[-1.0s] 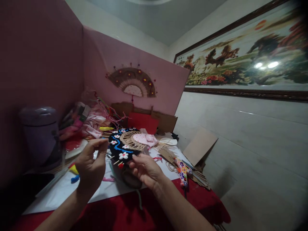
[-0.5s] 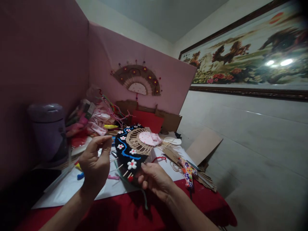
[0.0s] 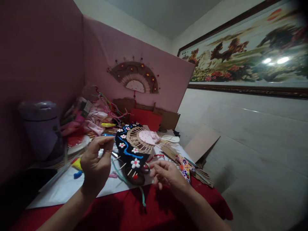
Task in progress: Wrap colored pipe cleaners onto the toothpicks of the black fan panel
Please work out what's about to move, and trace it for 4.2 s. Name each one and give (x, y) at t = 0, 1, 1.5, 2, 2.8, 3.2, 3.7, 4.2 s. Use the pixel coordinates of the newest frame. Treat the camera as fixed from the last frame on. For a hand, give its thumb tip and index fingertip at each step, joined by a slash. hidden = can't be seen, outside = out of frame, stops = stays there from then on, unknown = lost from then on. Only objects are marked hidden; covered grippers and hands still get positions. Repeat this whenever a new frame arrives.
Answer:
floral hot glue gun: (185, 167) (185, 167) (185, 168) (185, 170) (186, 166) (187, 164) (193, 161) (182, 163)
left hand: (113, 143)/(113, 140) (119, 148)/(120, 144) (121, 149)/(122, 145) (122, 149)/(124, 145) (122, 150)/(124, 146) (122, 151)/(124, 148) (123, 152)/(125, 148) (129, 150)/(128, 149)
right hand: (154, 163)/(151, 166) (186, 157)/(183, 154) (195, 173)/(192, 169) (193, 170)/(189, 166) (187, 172)/(192, 163) (188, 171)/(196, 159) (186, 169)/(192, 165) (185, 173)/(180, 181)

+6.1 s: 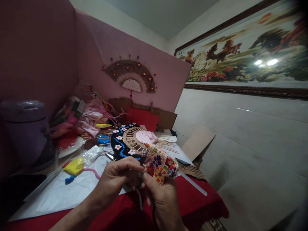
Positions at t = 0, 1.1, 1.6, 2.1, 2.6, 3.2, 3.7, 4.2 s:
floral hot glue gun: (160, 164) (154, 157) (154, 139) (148, 139) (146, 142) (148, 143) stops
small green pipe cleaner coil: (143, 171) hidden (141, 149) (136, 145) (135, 151) (135, 152) stops
left hand: (139, 175)/(143, 171) (136, 169)/(147, 165) (141, 147)/(142, 148) (136, 145)/(134, 145) (136, 152)/(132, 151) (136, 153)/(132, 151) (140, 153)/(135, 155) (141, 154)/(135, 158)
right hand: (144, 171)/(145, 168) (141, 161)/(143, 163) (143, 142)/(143, 144) (137, 144)/(136, 148) (135, 151)/(135, 151) (137, 152)/(137, 152) (139, 151)/(139, 151) (140, 151)/(139, 150)

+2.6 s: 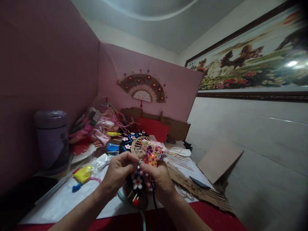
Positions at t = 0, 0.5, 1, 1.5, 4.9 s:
floral hot glue gun: (153, 153) (155, 155) (156, 155) (156, 154) (150, 159)
small green pipe cleaner coil: (140, 163) (140, 164) (142, 165) (142, 166) (128, 150)
left hand: (141, 164)/(137, 162) (141, 165)/(138, 163) (145, 166)/(140, 167) (146, 167)/(140, 171) (131, 152)/(126, 156)
right hand: (141, 163)/(140, 162) (142, 164)/(142, 164) (144, 163)/(145, 164) (145, 164)/(144, 163) (142, 167)/(147, 181)

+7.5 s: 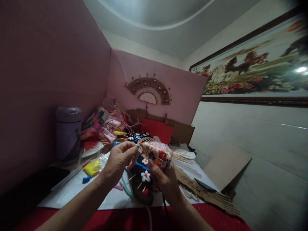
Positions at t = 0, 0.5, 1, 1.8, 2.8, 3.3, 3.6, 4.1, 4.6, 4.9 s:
black fan panel with flowers: (142, 155) (142, 155) (142, 155) (142, 155) (142, 155) (153, 156) (153, 155) (151, 155) stops
floral hot glue gun: (158, 155) (163, 155) (205, 176) (196, 179) (198, 182) stops
small green pipe cleaner coil: (138, 146) (138, 146) (138, 144) (139, 145) (138, 158) (139, 188) (140, 189) (138, 189) stops
left hand: (139, 146)/(138, 152) (139, 147)/(136, 151) (139, 146)/(137, 149) (141, 148)/(138, 151) (137, 163)/(136, 163) (135, 196)/(137, 196) (136, 197)/(139, 196) (133, 197)/(136, 195) stops
right hand: (150, 161)/(152, 174) (154, 158)/(151, 165) (202, 177)/(200, 173) (199, 185)/(196, 178) (169, 163)/(164, 164) (154, 194)/(152, 180) (149, 190)/(147, 188) (146, 188)/(145, 189) (148, 187)/(148, 191) (146, 187)/(145, 191)

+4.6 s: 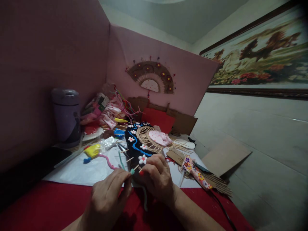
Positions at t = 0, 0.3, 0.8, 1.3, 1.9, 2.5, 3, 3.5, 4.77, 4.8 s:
left hand: (128, 178)/(131, 177) (127, 177)/(131, 177) (128, 176)/(130, 176) (130, 176)/(131, 174) (130, 175)/(131, 174) (130, 175)/(133, 172) stops

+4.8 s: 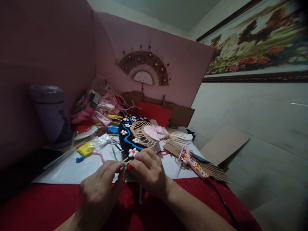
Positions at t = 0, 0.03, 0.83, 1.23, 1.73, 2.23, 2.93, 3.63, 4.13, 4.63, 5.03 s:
left hand: (122, 169)/(124, 166) (122, 169)/(124, 166) (121, 170)/(126, 166) (121, 171)/(125, 167) (121, 171)/(127, 165) (116, 170)/(122, 166) (119, 173)/(128, 167) (119, 172)/(125, 171) (119, 172)/(127, 167) (119, 172)/(127, 167) (122, 171)/(128, 167)
right hand: (131, 165)/(129, 166) (131, 165)/(129, 166) (131, 166)/(130, 166) (132, 166)/(130, 166) (132, 166)/(130, 166) (132, 165)/(130, 166) (132, 165)/(131, 166) (132, 167)/(131, 168) (132, 166)/(131, 169) (132, 166)/(130, 169) (137, 172)/(131, 167)

